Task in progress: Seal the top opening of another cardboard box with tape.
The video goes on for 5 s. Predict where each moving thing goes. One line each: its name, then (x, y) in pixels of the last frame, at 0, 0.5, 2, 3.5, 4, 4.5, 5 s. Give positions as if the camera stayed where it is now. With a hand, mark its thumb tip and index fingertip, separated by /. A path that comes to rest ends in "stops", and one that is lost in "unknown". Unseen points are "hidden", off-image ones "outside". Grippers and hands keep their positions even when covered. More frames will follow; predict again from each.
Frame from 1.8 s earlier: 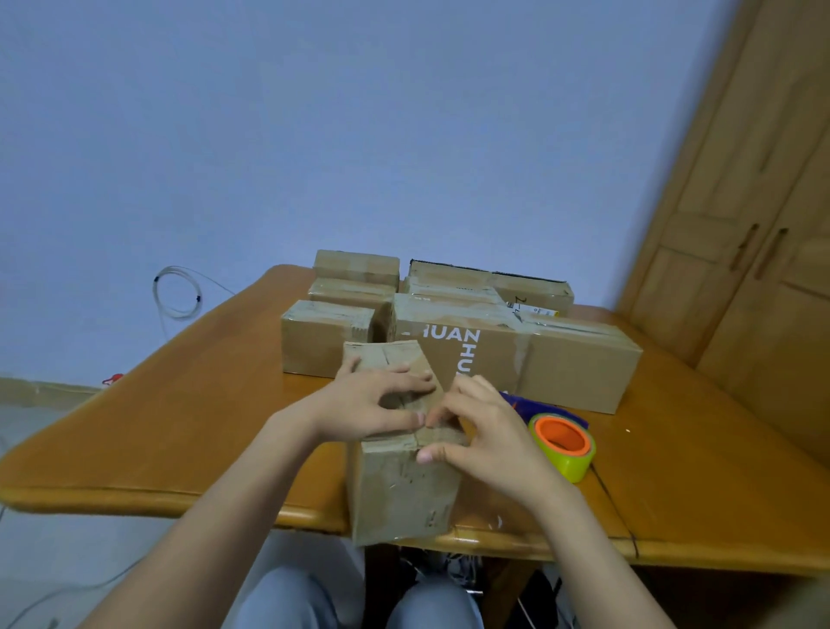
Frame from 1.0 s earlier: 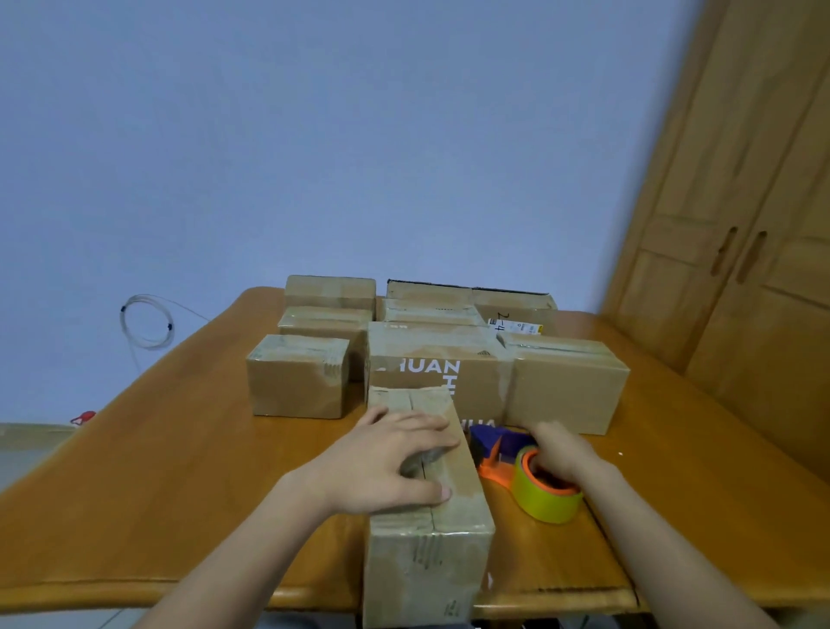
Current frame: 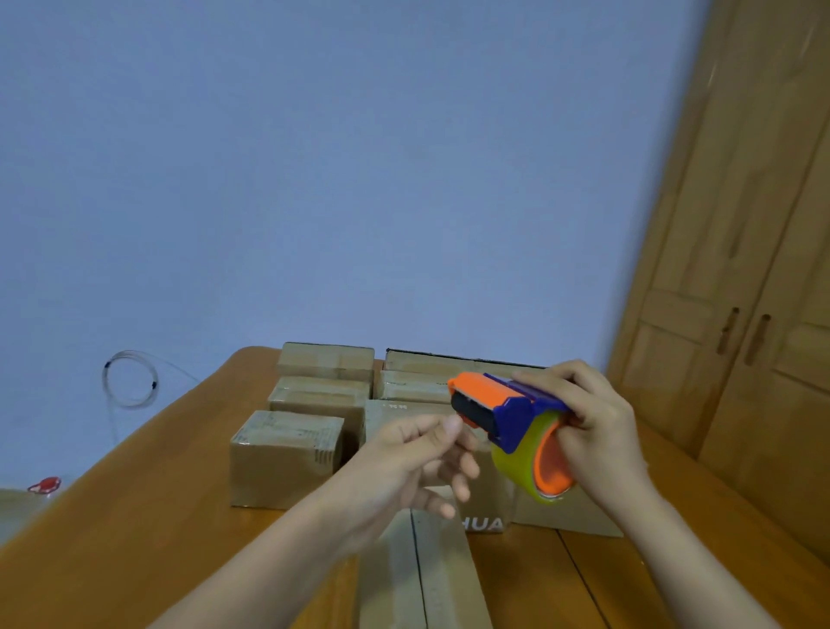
blue and orange tape dispenser: (521, 429) (506, 418) (513, 434) (506, 441) (489, 445) (515, 451) (523, 465)
left hand: (472, 411)/(485, 451) (423, 388)/(473, 466) (394, 395)/(398, 449) (449, 447)/(455, 467) (429, 461)/(432, 474) (367, 463)/(358, 472) (360, 468)/(349, 491)
right hand: (553, 409)/(516, 372) (548, 392)/(508, 359) (556, 418)/(509, 381) (524, 427)/(504, 387) (510, 440)/(485, 394) (542, 452)/(508, 407) (550, 473)/(512, 421)

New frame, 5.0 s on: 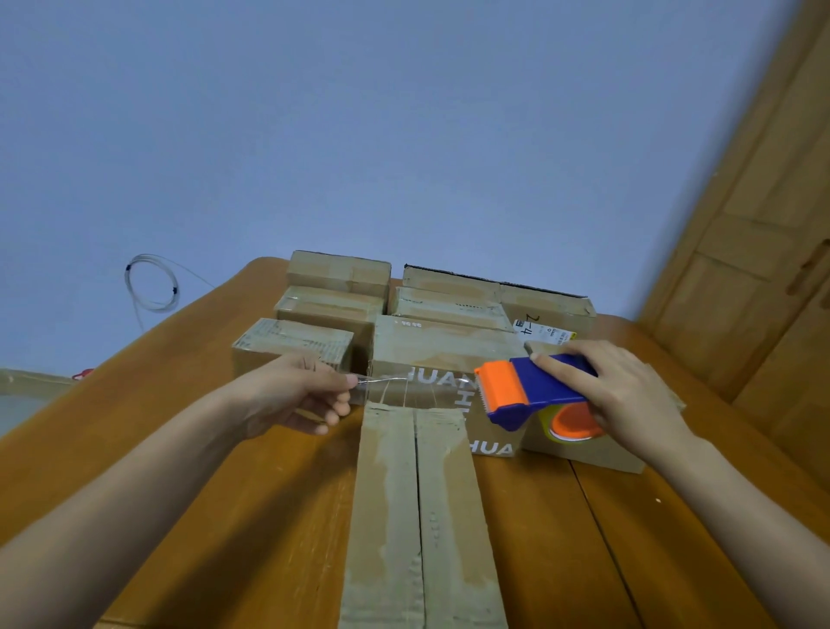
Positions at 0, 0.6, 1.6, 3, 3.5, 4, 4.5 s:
plain taped cardboard box: (420, 521) (420, 521) (420, 521) (417, 502) (322, 567) (247, 578) (240, 623)
blue and orange tape dispenser: (545, 394) (545, 399) (546, 402) (503, 462) (490, 488) (432, 532) (425, 558)
left hand: (362, 382)/(348, 404) (360, 380)/(347, 403) (343, 364)/(336, 405) (360, 436)/(355, 464) (339, 397)/(342, 420) (426, 439)/(372, 365) (405, 454)/(375, 366)
right hand: (573, 405)/(539, 346) (570, 403)/(543, 349) (577, 401)/(545, 352) (537, 493)/(523, 423) (512, 523)/(517, 451) (399, 610)/(457, 509) outside/(434, 520)

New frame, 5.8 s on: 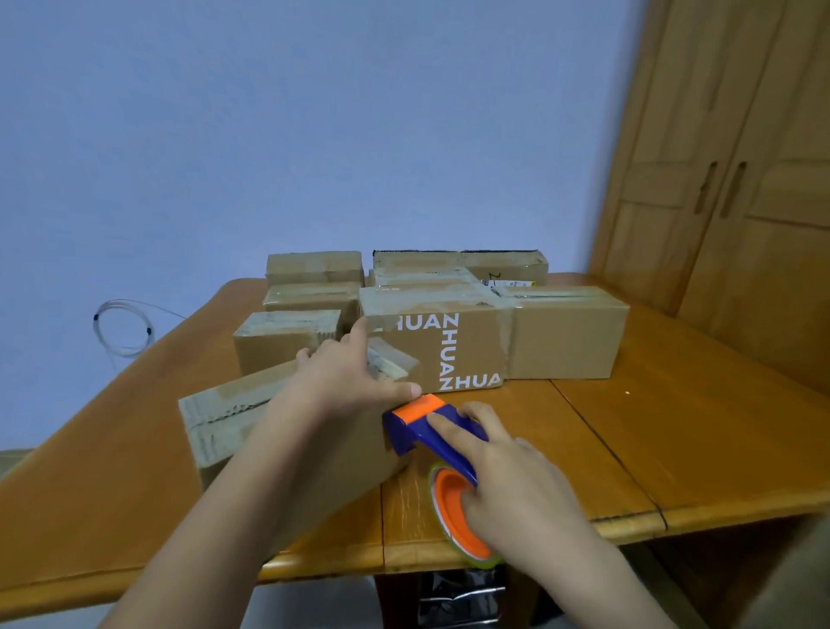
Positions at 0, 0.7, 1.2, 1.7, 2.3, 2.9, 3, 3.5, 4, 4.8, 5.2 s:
plain taped cardboard box: (305, 441) (296, 436) (294, 439) (292, 449) (271, 433) (272, 427) (271, 429) (272, 428) (273, 432) stops
blue and orange tape dispenser: (444, 464) (464, 430) (481, 467) (527, 422) (529, 415) stops
left hand: (423, 383)/(367, 313) (411, 381)/(371, 312) (410, 384)/(368, 320) (410, 409)/(389, 320) (374, 422)/(380, 331) (368, 397)/(380, 326) (368, 389)/(377, 326) (377, 372)/(374, 330) (365, 362)/(374, 330) (365, 367)/(374, 335) (367, 368)/(374, 340)
right hand: (451, 467)/(430, 396) (450, 391)/(417, 387) (477, 426)/(416, 435) (532, 421)/(529, 408) (408, 410)/(381, 360) (403, 434)/(367, 391) (413, 404)/(383, 376) (379, 368)/(372, 366) (381, 371)/(368, 366) (392, 424)/(376, 402) (372, 424)/(370, 423)

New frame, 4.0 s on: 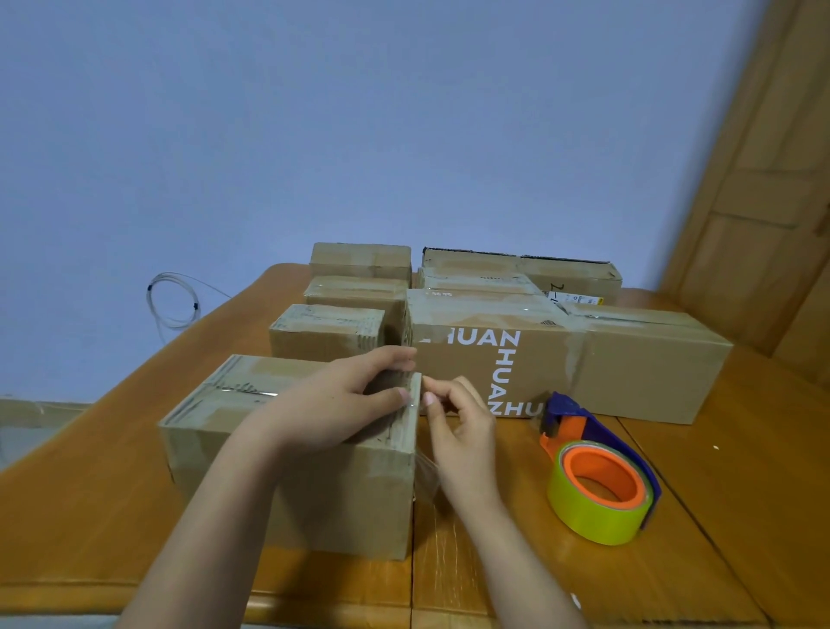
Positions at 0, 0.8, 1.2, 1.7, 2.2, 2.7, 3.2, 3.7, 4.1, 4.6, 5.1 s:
plain taped cardboard box: (298, 454) (299, 454) (302, 458) (303, 455) (303, 458) (307, 456) (286, 475) (320, 477) (456, 378) (619, 206) (659, 184)
left hand: (411, 384)/(425, 345) (410, 389)/(424, 350) (413, 391)/(423, 356) (408, 389)/(422, 361) (417, 397)/(424, 360) (411, 389)/(424, 362) (311, 350)/(308, 322) (304, 466)/(326, 375) (454, 363)/(454, 268) (644, 161)/(658, 58) (678, 149)/(693, 71)
right hand: (426, 392)/(413, 384) (441, 472)/(422, 440) (414, 462)/(412, 465) (443, 430)/(433, 439) (397, 476)/(417, 413) (408, 479)/(418, 429) (303, 461)/(342, 371) (348, 474)/(369, 381) (499, 366)/(508, 292) (665, 183)/(688, 136) (699, 167)/(716, 130)

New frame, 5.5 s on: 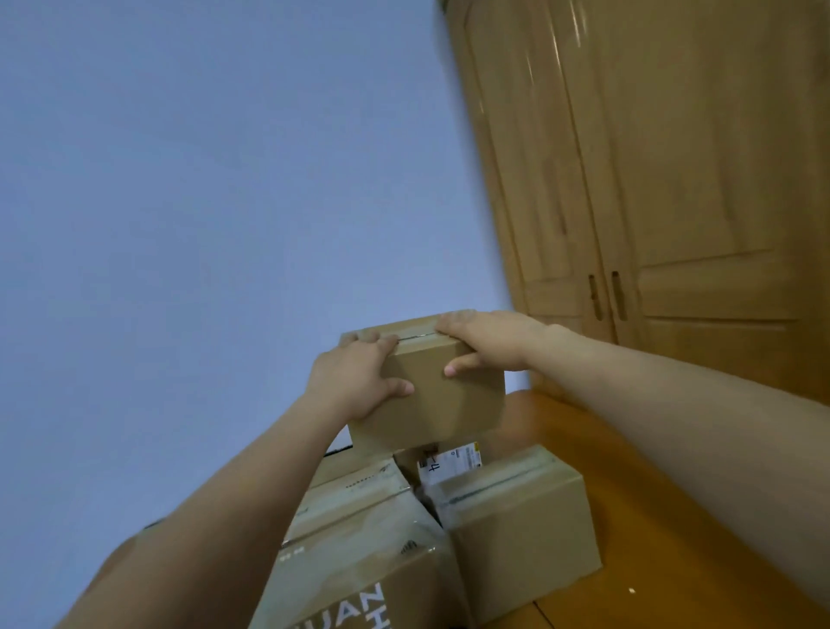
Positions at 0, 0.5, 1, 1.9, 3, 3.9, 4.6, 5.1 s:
plain taped cardboard box: (425, 385) (456, 408) (477, 415) (464, 454) stops
cardboard box with white shipping label: (438, 462) (438, 462) (438, 462) (438, 462) (438, 462) (434, 427) (427, 399) (406, 361)
left hand: (414, 379)/(397, 333) (448, 408)/(430, 375) (472, 416)/(447, 392) (455, 467)/(445, 451) (457, 450)/(436, 457) (434, 449)/(415, 415) (426, 411)/(416, 382) (408, 413)/(398, 359)
right hand: (440, 370)/(437, 330) (467, 395)/(455, 359) (491, 406)/(473, 367) (486, 458)/(467, 428) (472, 450)/(473, 449) (450, 440)/(433, 397) (449, 410)/(432, 372) (444, 384)/(427, 328)

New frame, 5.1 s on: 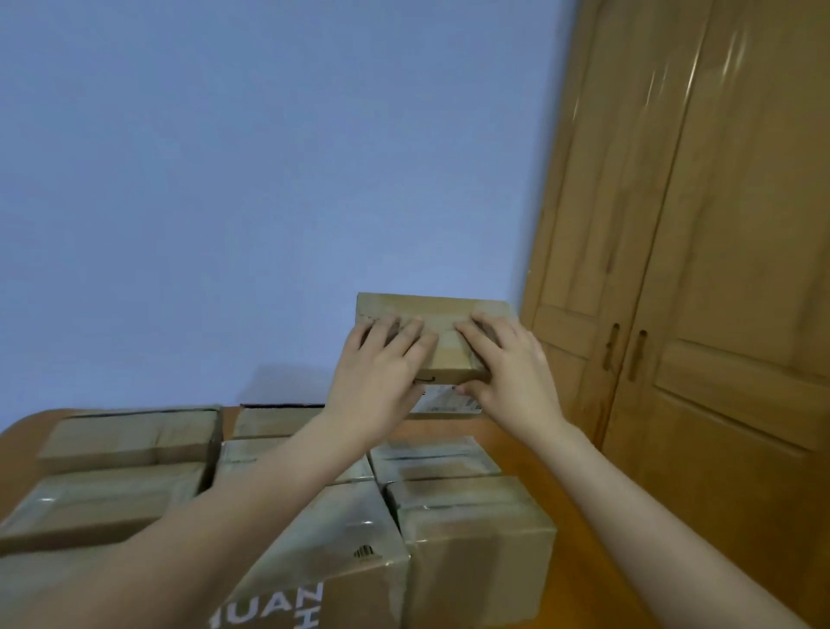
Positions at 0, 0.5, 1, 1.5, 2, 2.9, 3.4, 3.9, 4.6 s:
cardboard box with white shipping label: (434, 353) (403, 620) outside outside outside outside outside stops
left hand: (409, 404)/(419, 344) outside/(397, 580) outside outside outside outside outside outside outside
right hand: (457, 389)/(461, 323) outside/(443, 522) outside outside outside outside/(469, 598) outside/(370, 599) outside/(383, 559) (435, 624)/(330, 612)

